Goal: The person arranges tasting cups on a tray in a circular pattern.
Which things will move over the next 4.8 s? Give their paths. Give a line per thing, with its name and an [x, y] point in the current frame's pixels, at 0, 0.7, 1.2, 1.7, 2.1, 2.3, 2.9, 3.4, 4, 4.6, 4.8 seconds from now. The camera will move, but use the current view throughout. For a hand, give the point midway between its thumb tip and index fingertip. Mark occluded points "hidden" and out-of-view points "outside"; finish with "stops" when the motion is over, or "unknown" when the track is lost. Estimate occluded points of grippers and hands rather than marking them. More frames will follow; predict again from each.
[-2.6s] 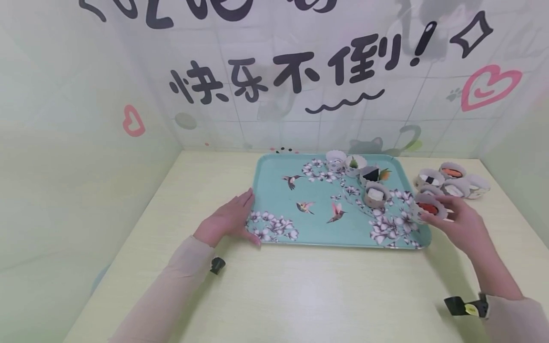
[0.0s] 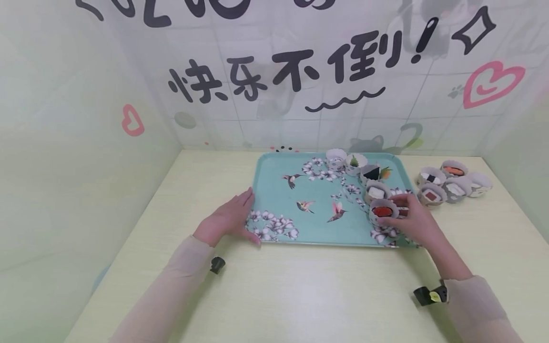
cup with red-centered square sushi: [431, 196] [431, 196] [431, 196] [431, 196] [431, 196] [431, 196] [431, 196] [434, 200] [436, 200] [419, 200] [407, 201]
right hand: [377, 208] [401, 200] [428, 198] [441, 199] [433, 198] [429, 196] [425, 194] [429, 197] [433, 197] [411, 199] [400, 200]

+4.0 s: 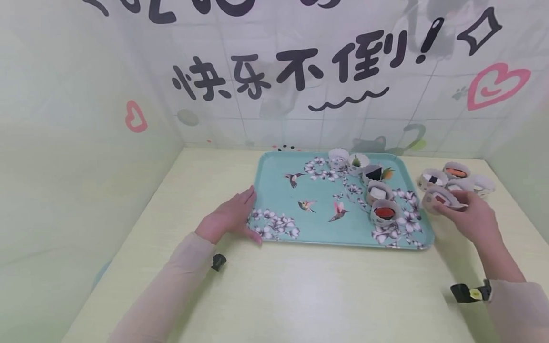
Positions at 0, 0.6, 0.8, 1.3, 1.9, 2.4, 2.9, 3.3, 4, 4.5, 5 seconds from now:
cup with red-centered square sushi: [439, 201] [421, 201] [410, 202] [382, 212] [367, 229] [364, 230] stops
right hand: [435, 199] [413, 200] [402, 200] [374, 210] [359, 227] [360, 229] [363, 225] [365, 225] [388, 221] [412, 206] [456, 189]

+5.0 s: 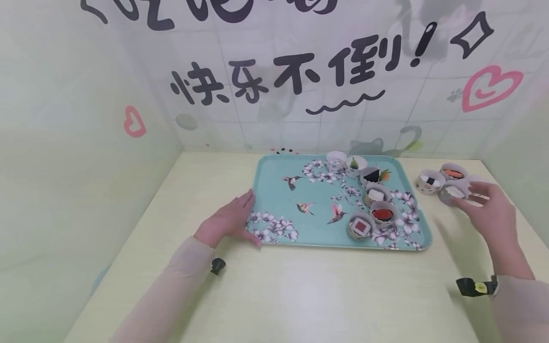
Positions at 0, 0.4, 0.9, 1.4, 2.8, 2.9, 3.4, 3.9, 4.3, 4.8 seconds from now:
gray cup with white sushi: [454, 192] [454, 192] [455, 193] [455, 194] [464, 198] [463, 198] [458, 198] [445, 195] [432, 192] [409, 192]
right hand: [452, 189] [463, 192] [456, 192] [449, 193] [466, 194] [466, 194] [459, 195] [443, 192] [429, 190] [401, 189]

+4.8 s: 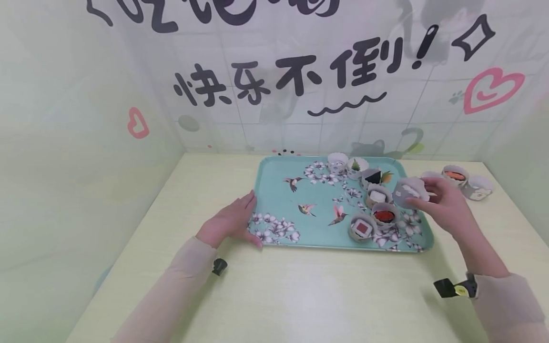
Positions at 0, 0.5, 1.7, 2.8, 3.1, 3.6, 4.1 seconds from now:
gray cup with white sushi: [411, 193] [381, 193] [340, 214] [338, 225] stops
right hand: [402, 190] [376, 188] [330, 212] [341, 209] [359, 198] [393, 180] [418, 175]

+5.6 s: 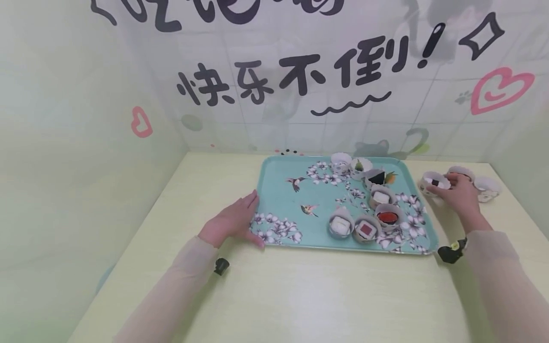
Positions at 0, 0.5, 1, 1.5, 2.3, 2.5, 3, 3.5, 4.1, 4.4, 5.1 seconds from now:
cup with seaweed-banded sushi: [434, 185] [433, 186] [436, 183] [436, 180] [410, 176] [399, 177] [374, 182] [346, 189] [329, 202] [324, 207] [319, 212]
right hand: [430, 180] [429, 181] [432, 179] [431, 176] [402, 173] [392, 174] [364, 177] [338, 184] [320, 197] [315, 204] [310, 209]

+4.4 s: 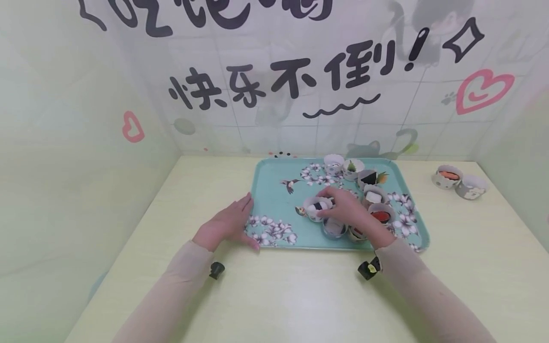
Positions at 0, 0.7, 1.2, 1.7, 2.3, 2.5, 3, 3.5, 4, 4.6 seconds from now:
right hand: [309, 205] [305, 210] [314, 202] [327, 192] [348, 180] [358, 177] [388, 168] [430, 162] [453, 167] [471, 179]

